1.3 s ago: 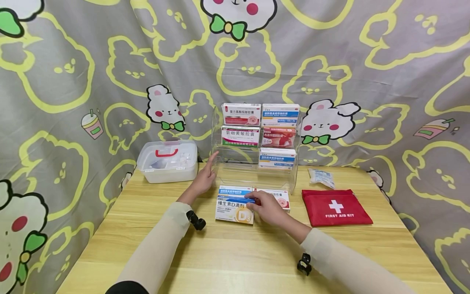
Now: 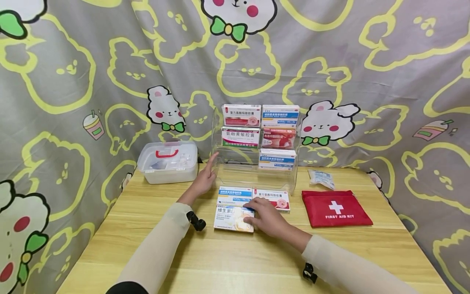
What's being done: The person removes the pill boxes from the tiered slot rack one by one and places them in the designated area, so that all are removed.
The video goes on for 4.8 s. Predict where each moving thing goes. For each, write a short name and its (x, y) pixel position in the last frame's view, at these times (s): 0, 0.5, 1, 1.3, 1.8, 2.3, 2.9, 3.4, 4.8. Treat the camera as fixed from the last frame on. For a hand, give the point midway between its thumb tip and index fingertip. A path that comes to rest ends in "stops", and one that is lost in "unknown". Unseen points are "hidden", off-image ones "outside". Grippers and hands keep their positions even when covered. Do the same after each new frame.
right hand: (243, 214) (243, 214) (243, 213) (243, 212) (248, 199) (255, 184) (269, 159) (277, 152) (274, 154)

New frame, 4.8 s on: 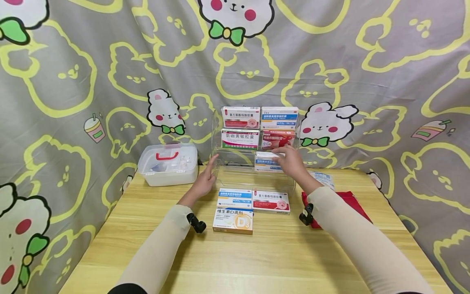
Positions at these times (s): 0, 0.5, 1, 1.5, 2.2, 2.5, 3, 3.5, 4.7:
blue and white pill box: (273, 162) (273, 162) (272, 162) (273, 159) (272, 152) (271, 156) (270, 169) (273, 187) (276, 214)
right hand: (274, 156) (274, 155) (274, 155) (275, 152) (276, 145) (274, 148) (273, 162) (276, 180) (275, 204)

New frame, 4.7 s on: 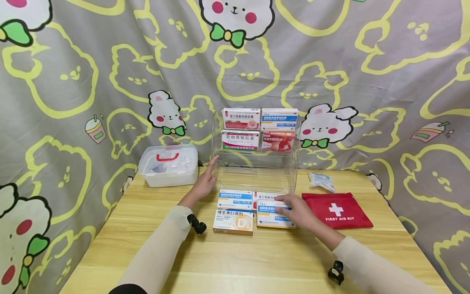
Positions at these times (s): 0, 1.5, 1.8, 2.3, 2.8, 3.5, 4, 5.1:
blue and white pill box: (276, 215) (274, 226) stops
right hand: (276, 205) (273, 219) (272, 219) (272, 218) (272, 214) (269, 198) (263, 180) (249, 134)

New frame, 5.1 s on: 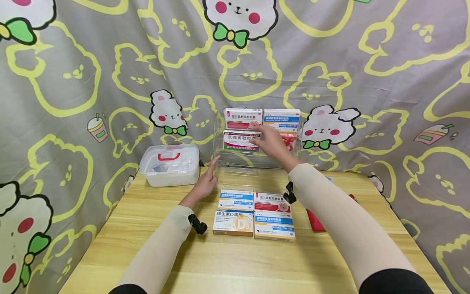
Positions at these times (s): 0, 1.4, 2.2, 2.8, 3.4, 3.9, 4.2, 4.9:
white, magenta and green pill box: (242, 140) (243, 141) (245, 136) (246, 137) (247, 156) (246, 174) (245, 192) (239, 225)
right hand: (251, 134) (254, 136) (256, 130) (259, 131) (261, 149) (260, 168) (258, 186) (251, 218)

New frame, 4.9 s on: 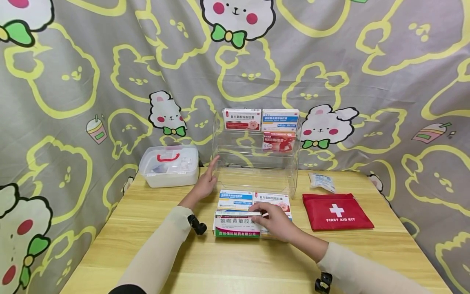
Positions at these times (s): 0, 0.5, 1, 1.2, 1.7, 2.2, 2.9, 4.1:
white, magenta and green pill box: (238, 225) (236, 242) (234, 247) stops
right hand: (250, 218) (248, 230) (247, 238) (247, 239) (243, 237) (241, 237) (244, 228) (261, 177)

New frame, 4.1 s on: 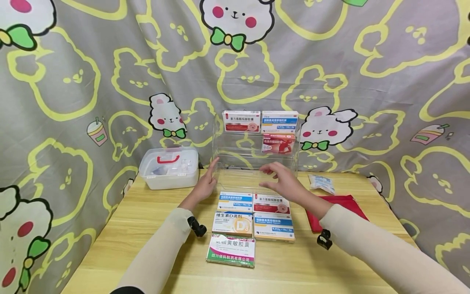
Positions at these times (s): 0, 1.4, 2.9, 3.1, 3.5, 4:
right hand: (260, 178) (278, 137) (277, 138) (277, 137) (278, 134) (277, 129)

